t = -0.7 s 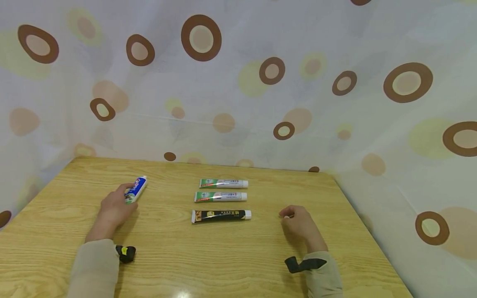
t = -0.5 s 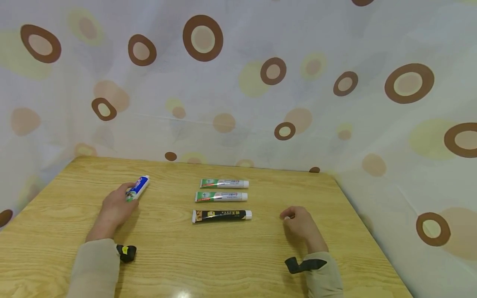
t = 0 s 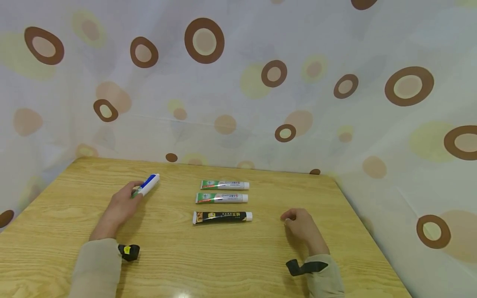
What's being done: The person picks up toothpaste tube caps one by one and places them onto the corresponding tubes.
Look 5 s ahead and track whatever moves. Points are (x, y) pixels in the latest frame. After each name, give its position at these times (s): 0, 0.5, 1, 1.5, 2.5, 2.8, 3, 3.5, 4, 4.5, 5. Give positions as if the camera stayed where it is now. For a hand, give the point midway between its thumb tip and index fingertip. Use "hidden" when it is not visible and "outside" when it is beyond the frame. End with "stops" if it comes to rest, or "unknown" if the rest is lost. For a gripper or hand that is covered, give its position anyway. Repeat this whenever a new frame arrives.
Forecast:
blue and white toothpaste tube: (145, 187) (156, 177) (170, 178) (186, 185) (208, 198) (212, 201) (214, 203) (217, 204) stops
small white toothpaste cap: hidden hidden hidden hidden (269, 203) (262, 203) (258, 202) (250, 205) stops
left hand: (153, 186) (162, 177) (176, 177) (192, 185) (211, 198) (214, 201) (216, 203) (218, 205) stops
right hand: (288, 217) (288, 216) (288, 215) (288, 210) (271, 201) (265, 198) (261, 199) (254, 202) stops

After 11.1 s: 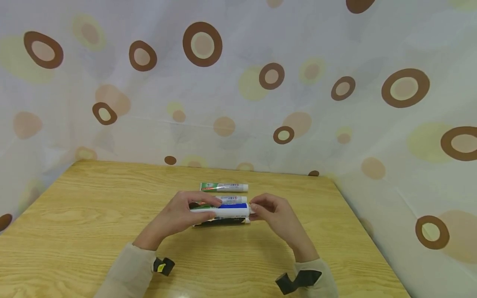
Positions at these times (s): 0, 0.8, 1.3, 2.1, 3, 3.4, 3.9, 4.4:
blue and white toothpaste tube: (221, 211) (220, 211) (221, 211) (222, 212) (222, 211) (221, 215) (221, 223) (218, 236)
small white toothpaste cap: (252, 209) (252, 210) (251, 210) (252, 211) (252, 211) (252, 214) (251, 223) (249, 234)
left hand: (225, 207) (224, 208) (224, 208) (225, 208) (225, 208) (226, 214) (227, 223) (224, 235)
right hand: (255, 203) (255, 204) (254, 207) (254, 206) (255, 206) (254, 209) (253, 219) (253, 228)

